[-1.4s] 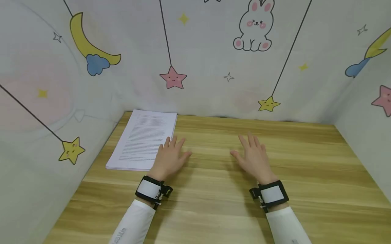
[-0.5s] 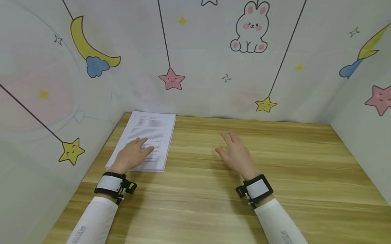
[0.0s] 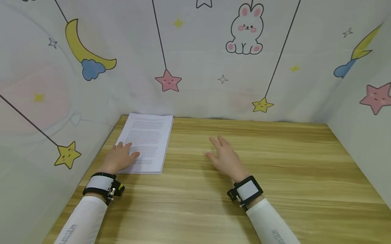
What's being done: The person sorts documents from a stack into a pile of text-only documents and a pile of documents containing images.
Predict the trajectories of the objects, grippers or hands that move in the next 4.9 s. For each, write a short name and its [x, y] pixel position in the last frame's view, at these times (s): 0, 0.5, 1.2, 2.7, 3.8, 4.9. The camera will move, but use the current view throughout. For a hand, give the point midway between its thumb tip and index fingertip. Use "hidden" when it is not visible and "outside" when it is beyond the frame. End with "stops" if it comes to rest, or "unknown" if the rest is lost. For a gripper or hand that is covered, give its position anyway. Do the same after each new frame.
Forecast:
text-only printed sheet: [141, 142] [142, 142] [144, 143] [161, 146] [166, 146] [168, 146]
left hand: [133, 148] [131, 151] [137, 153] [143, 155] [145, 147] [147, 140]
right hand: [205, 144] [205, 147] [202, 150] [174, 151] [183, 147] [180, 149]

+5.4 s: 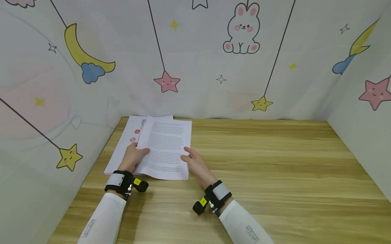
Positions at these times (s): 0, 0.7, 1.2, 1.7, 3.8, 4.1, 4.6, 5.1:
text-only printed sheet: [166, 146] [172, 138] [192, 134] [206, 136] [272, 145] [275, 146] [279, 148] [278, 148]
left hand: [143, 146] [149, 142] [168, 139] [183, 143] [248, 166] [250, 168] [254, 171] [254, 169]
right hand: [179, 150] [195, 143] [209, 141] [222, 143] [291, 148] [296, 149] [297, 152] [295, 153]

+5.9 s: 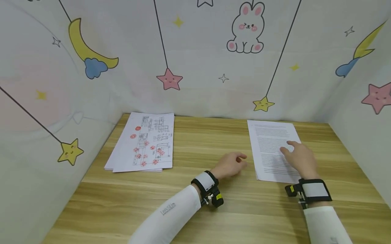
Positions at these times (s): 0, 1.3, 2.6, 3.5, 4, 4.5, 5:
diagram sheet with red stamps: [146, 140] [146, 140] [147, 140] [150, 140] [155, 139] stops
left hand: [242, 159] [171, 142] [136, 148] [134, 151] [138, 151] stops
right hand: [279, 146] [231, 140] [181, 148] [173, 147] [175, 145] [177, 147] [169, 150]

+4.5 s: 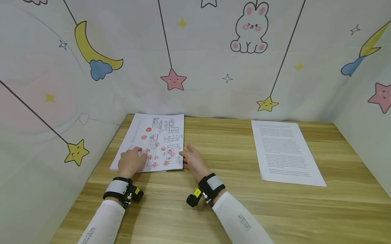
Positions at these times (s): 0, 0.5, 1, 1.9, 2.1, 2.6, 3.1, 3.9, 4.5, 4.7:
diagram sheet with red stamps: [160, 141] [161, 140] [166, 135] [181, 134] [188, 134] [202, 132] [214, 130] [220, 137] [216, 145] [216, 146]
left hand: [141, 151] [142, 151] [144, 146] [160, 144] [166, 143] [181, 142] [192, 140] [196, 146] [193, 151] [193, 150]
right hand: [181, 147] [173, 151] [180, 149] [198, 149] [203, 149] [218, 144] [230, 142] [235, 145] [231, 150] [231, 151]

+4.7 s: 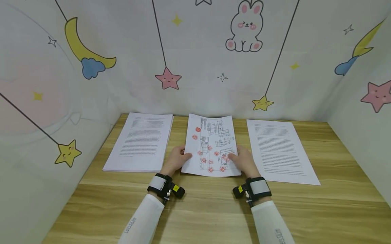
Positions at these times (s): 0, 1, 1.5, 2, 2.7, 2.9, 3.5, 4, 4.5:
left hand: [188, 150] [181, 155] [176, 144] [153, 142] [135, 146] [131, 148] [127, 151] [128, 152] [132, 153]
right hand: [226, 150] [226, 153] [220, 150] [210, 148] [189, 147] [184, 148] [168, 157] [161, 161] [163, 153]

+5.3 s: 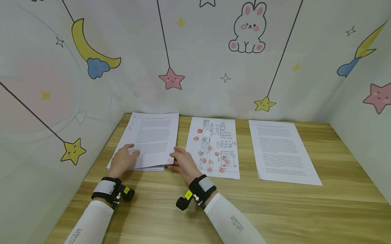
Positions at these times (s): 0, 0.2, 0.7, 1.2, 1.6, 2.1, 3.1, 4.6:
text-only printed sheet: [153, 139] [153, 139] [154, 139] [153, 138] [153, 138] [157, 139] [160, 132] [218, 126]
left hand: [133, 147] [133, 145] [136, 149] [138, 153] [138, 153] [141, 154] [136, 142] [195, 138]
right hand: [170, 150] [168, 151] [170, 147] [171, 143] [170, 145] [166, 152] [178, 149] [236, 135]

